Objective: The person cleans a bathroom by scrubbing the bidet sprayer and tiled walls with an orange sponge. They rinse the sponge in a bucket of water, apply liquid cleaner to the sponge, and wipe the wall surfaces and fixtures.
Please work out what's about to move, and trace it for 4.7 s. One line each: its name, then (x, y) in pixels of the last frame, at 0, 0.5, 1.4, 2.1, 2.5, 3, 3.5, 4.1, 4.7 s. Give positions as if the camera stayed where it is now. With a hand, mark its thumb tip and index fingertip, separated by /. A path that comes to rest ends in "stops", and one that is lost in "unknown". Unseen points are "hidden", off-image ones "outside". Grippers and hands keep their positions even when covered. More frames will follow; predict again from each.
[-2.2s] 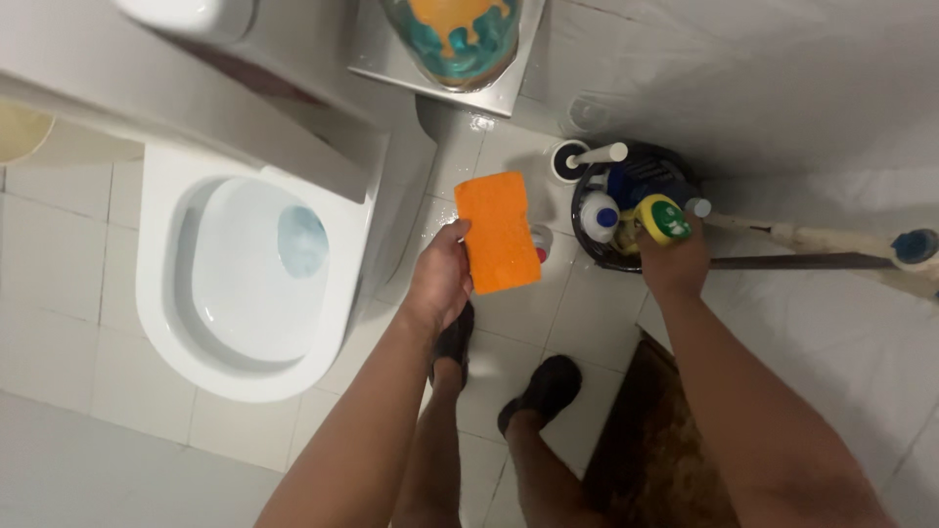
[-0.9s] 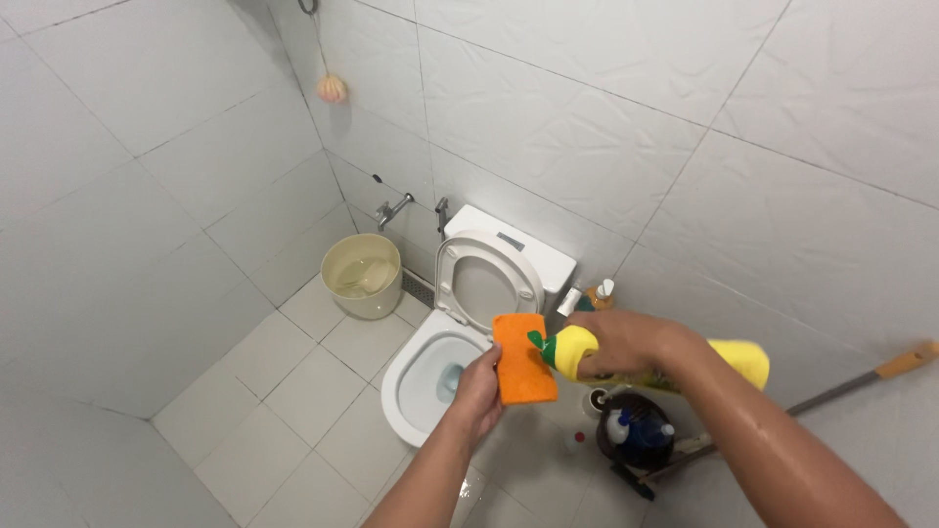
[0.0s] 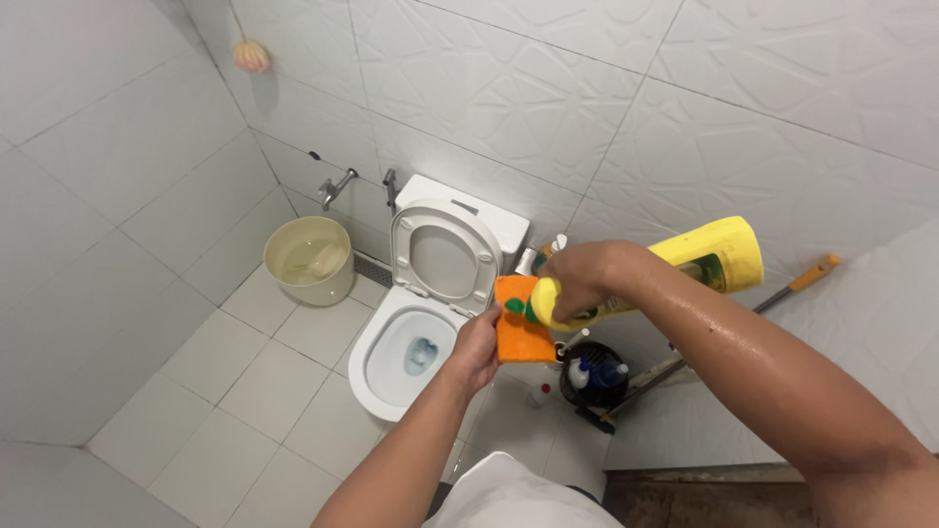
orange sponge: (524, 320) (537, 315) (546, 298) (552, 311) (531, 329) (531, 332) (570, 313) (644, 229) (579, 185)
yellow cleaner bottle with green cap: (648, 277) (667, 289) (652, 320) (617, 357) (587, 373) (583, 378) (591, 329) stops
left hand: (496, 302)/(517, 307) (509, 296)/(529, 303) (526, 276)/(544, 289) (537, 298)/(548, 308) (518, 319)/(527, 327) (517, 322)/(525, 330) (559, 298)/(567, 303) (564, 251)/(559, 250) (538, 235)/(537, 238)
right hand: (565, 323)/(556, 297) (576, 324)/(566, 298) (591, 303)/(587, 276) (618, 357)/(636, 354) (588, 374)/(603, 372) (582, 380)/(603, 380) (586, 317)/(577, 318) (622, 227)/(628, 233) (570, 191)/(572, 194)

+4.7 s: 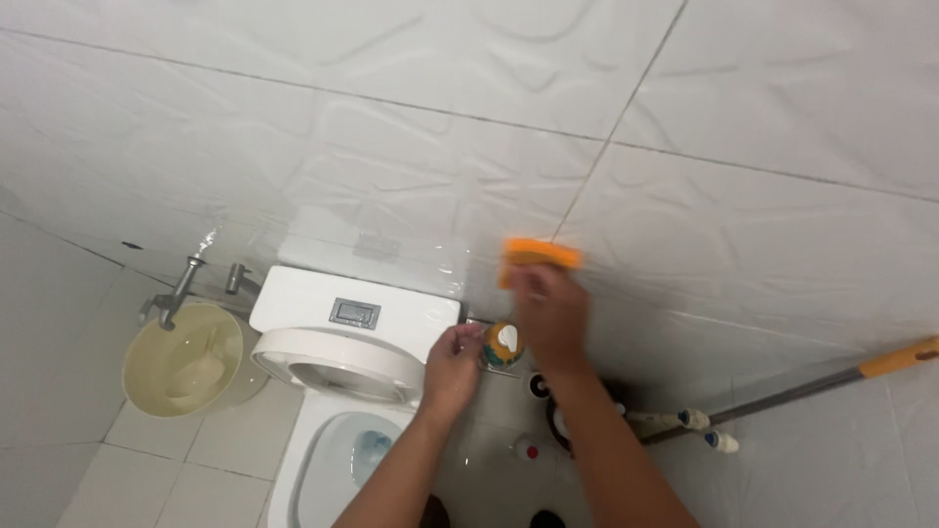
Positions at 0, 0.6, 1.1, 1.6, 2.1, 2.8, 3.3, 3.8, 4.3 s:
orange sponge: (538, 257) (519, 260) (478, 268) (479, 274) (475, 266) (478, 206) (465, 161) (500, 228) (651, 285)
left hand: (479, 338)/(480, 333) (457, 337)/(465, 331) (459, 355)/(460, 347) (458, 357)/(459, 350) (454, 358)/(459, 348) (391, 249)/(414, 234) (449, 225)/(431, 178) (466, 242)/(488, 252) (543, 311)/(553, 301)
right hand: (523, 274)/(527, 273) (504, 276)/(505, 268) (465, 283)/(470, 275) (463, 278)/(471, 279) (455, 271)/(465, 274) (455, 209)/(461, 226) (472, 167)/(460, 187) (495, 230)/(489, 235) (658, 281)/(646, 291)

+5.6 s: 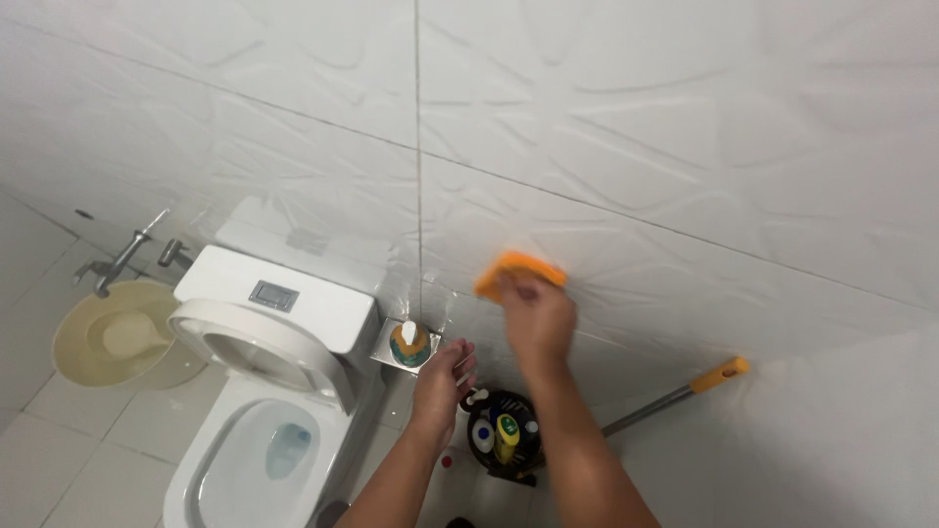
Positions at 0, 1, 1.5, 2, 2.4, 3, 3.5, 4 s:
orange sponge: (519, 273) (512, 296) (477, 292) (491, 302) (570, 317) (632, 311) (626, 312) (606, 318)
left hand: (454, 352)/(466, 345) (447, 386)/(461, 379) (412, 410)/(427, 402) (402, 423)/(415, 414) (408, 412)/(419, 405) (478, 356)/(469, 310) (488, 311)/(498, 273) (498, 324)/(509, 280)
right hand: (506, 279)/(520, 290) (496, 296)/(511, 303) (465, 295)/(475, 304) (475, 304)/(486, 309) (562, 317)/(571, 322) (604, 306)/(654, 305) (590, 309)/(630, 305) (575, 314)/(608, 310)

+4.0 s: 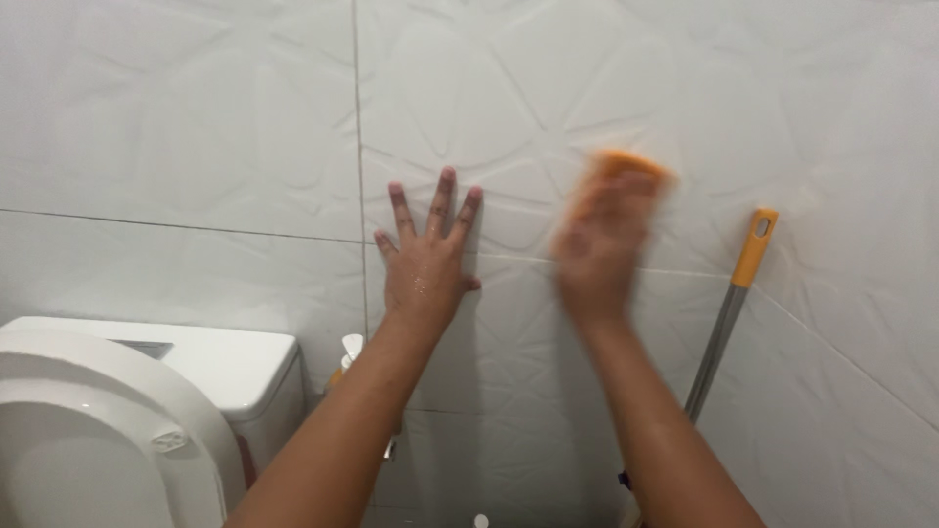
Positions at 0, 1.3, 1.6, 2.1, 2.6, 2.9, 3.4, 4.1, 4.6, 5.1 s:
orange sponge: (616, 198) (579, 293) (602, 233) (615, 241) (661, 155) (613, 249) (453, 295) (458, 362) (461, 373) (447, 383)
left hand: (479, 290)/(479, 188) (474, 293)/(480, 196) (472, 293)/(478, 197) (476, 291)/(480, 195) (476, 288)/(478, 195) (463, 275)/(479, 195) (484, 487)/(470, 446) outside outside outside
right hand: (575, 225)/(616, 180) (543, 324)/(556, 280) (553, 262)/(585, 221) (576, 270)/(605, 226) (600, 182)/(647, 131) (595, 263)/(592, 240) (466, 313)/(445, 284) (454, 373)/(455, 348) (450, 382)/(466, 357) (432, 395)/(449, 367)

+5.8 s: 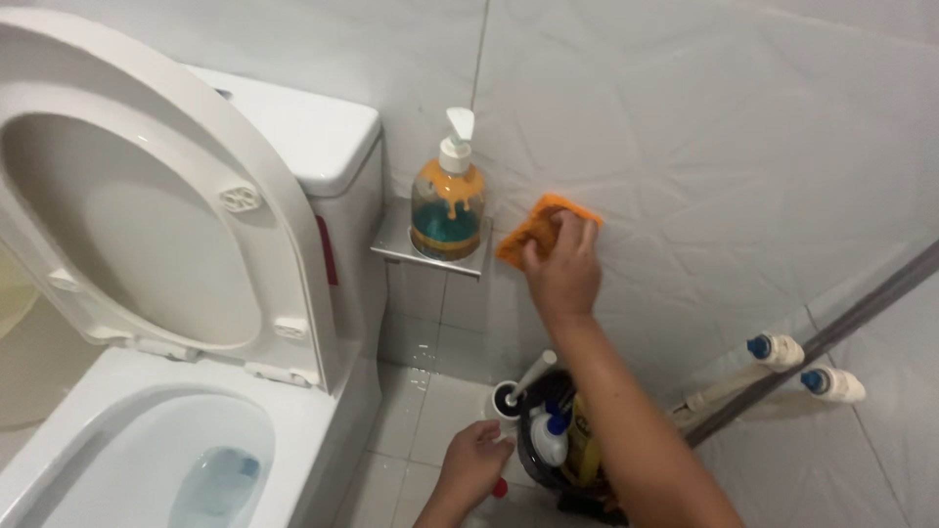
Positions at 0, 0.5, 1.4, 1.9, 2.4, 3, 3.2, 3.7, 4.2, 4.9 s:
orange sponge: (546, 232) (588, 256) (637, 275) (581, 271) (692, 266) (848, 102) (754, 176) (675, 226) (684, 254) (613, 258)
left hand: (510, 441)/(494, 425) (514, 432)/(504, 415) (509, 430)/(500, 414) (495, 427)/(487, 412) (506, 423)/(498, 401) (639, 264)/(618, 218) (655, 273)/(630, 231) (651, 294)/(629, 261) (619, 326)/(597, 294) (549, 356)/(528, 328)
right hand: (533, 248)/(561, 222) (584, 264)/(618, 249) (631, 277)/(658, 270) (573, 271)/(593, 273) (681, 261)/(721, 265) (800, 87)/(927, 84) (723, 166)/(793, 170) (670, 229)/(701, 229) (675, 251)/(699, 251) (603, 254)/(621, 258)

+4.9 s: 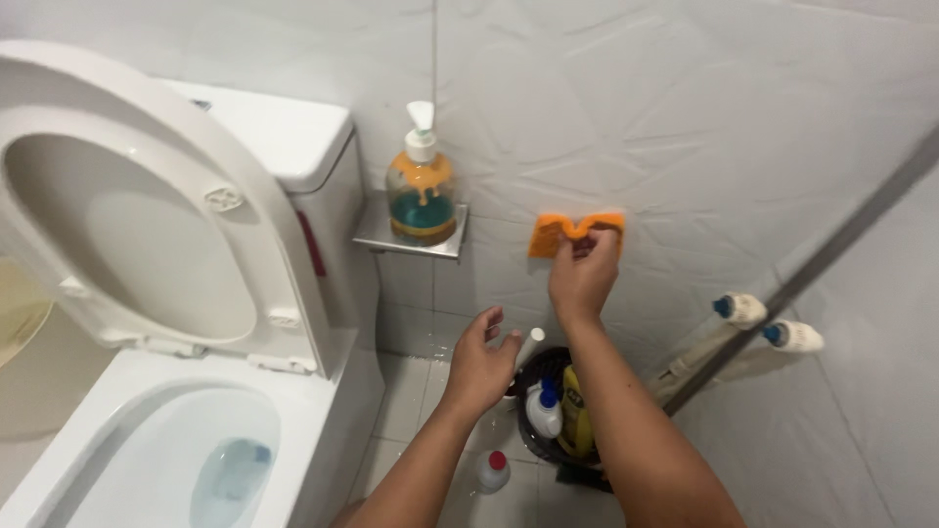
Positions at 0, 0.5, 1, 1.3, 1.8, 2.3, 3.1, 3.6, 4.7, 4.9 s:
orange sponge: (577, 235) (545, 257) (368, 122) hidden hidden outside outside (41, 235) outside outside
cream plastic bucket with dipper: (29, 337) (29, 337) (29, 337) (29, 337) (29, 337) (29, 337) (24, 280) (95, 281) outside outside
left hand: (516, 333)/(498, 308) (492, 332)/(481, 319) unknown
right hand: (566, 232)/(585, 234) (564, 266)/(546, 252) unknown

